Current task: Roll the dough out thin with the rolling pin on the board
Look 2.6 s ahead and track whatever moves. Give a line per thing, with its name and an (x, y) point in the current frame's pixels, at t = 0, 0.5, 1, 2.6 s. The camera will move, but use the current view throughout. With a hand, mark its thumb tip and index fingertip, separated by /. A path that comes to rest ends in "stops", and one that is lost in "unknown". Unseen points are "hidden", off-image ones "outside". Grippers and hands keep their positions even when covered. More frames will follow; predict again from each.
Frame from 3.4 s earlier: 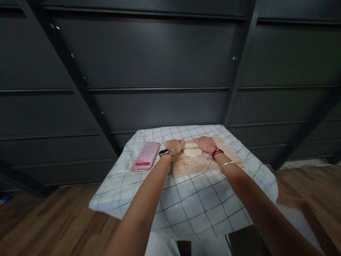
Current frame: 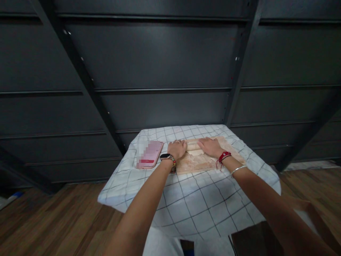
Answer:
left hand: (186, 143)/(185, 144) (182, 134)/(182, 137) (183, 137)/(183, 140) (184, 138)/(184, 140)

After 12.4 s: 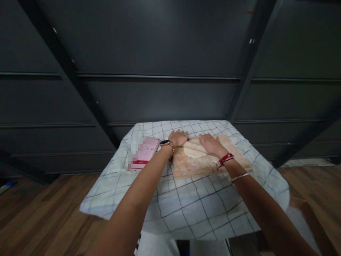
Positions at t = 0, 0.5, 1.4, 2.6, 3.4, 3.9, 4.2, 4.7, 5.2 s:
wooden rolling pin: (194, 146) (188, 153) (195, 144) (195, 140) (189, 142) (194, 150) (192, 147) (191, 143) (193, 148)
left hand: (187, 137)/(188, 134) (180, 145)/(179, 145) (186, 133)/(185, 135) (182, 134)/(183, 131) (182, 138)/(182, 138) (185, 147)/(183, 150) unknown
right hand: (200, 138)/(199, 137) (194, 154)/(195, 147) (198, 136)/(197, 138) (203, 145)/(197, 139) (193, 132)/(192, 135) (202, 145)/(200, 143) unknown

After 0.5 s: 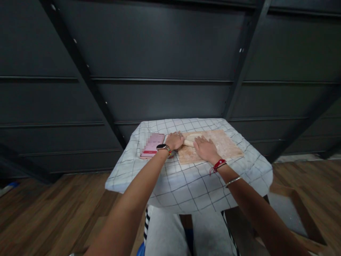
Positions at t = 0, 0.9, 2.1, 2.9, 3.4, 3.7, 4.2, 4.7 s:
wooden rolling pin: (189, 144) (195, 138) (195, 132) (190, 136) (194, 141) (193, 140) (191, 137) (193, 140)
left hand: (182, 137)/(181, 138) (186, 128)/(186, 130) (184, 128)/(185, 126) (183, 133)/(183, 133) (186, 139)/(185, 142) unknown
right hand: (194, 143)/(195, 139) (198, 130)/(196, 132) (202, 135)/(196, 131) (193, 127)/(192, 130) (201, 136)/(199, 136) unknown

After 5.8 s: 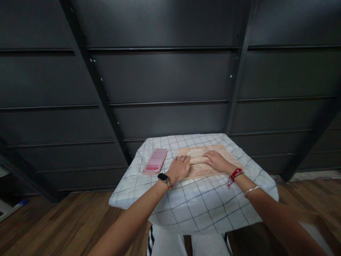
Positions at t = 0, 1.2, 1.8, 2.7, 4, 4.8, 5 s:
wooden rolling pin: (198, 161) (195, 153) (195, 152) (198, 160) (197, 153) (203, 160) (205, 162)
left hand: (189, 164)/(190, 158) (188, 147)/(190, 144) (187, 142)/(189, 141) (192, 159)/(192, 153) (189, 149)/(189, 147) (198, 169)/(196, 159) (196, 165)/(195, 156)
right hand: (205, 161)/(202, 158) (201, 151)/(200, 152) (198, 143)/(198, 147) (204, 159)/(202, 154) (200, 145)/(198, 144) (212, 162)/(209, 158) (213, 162)/(210, 158)

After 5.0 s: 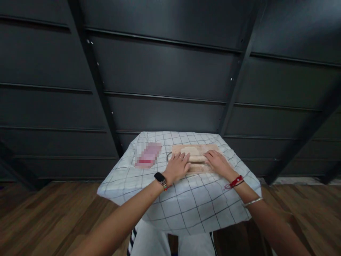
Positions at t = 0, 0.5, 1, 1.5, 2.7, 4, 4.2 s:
wooden rolling pin: (197, 159) (189, 150) (188, 148) (188, 151) (190, 152) (183, 155) (182, 156)
left hand: (189, 161)/(189, 153) (182, 146)/(181, 147) (181, 141)/(181, 143) (181, 147)/(181, 149) (186, 143)/(184, 140) (178, 148)/(182, 149) (176, 149)/(180, 148)
right hand: (205, 160)/(203, 156) (193, 146)/(193, 148) (191, 141)/(191, 142) (195, 149)/(196, 151) (194, 154)/(195, 154) (185, 163)/(187, 156) (184, 165)/(185, 157)

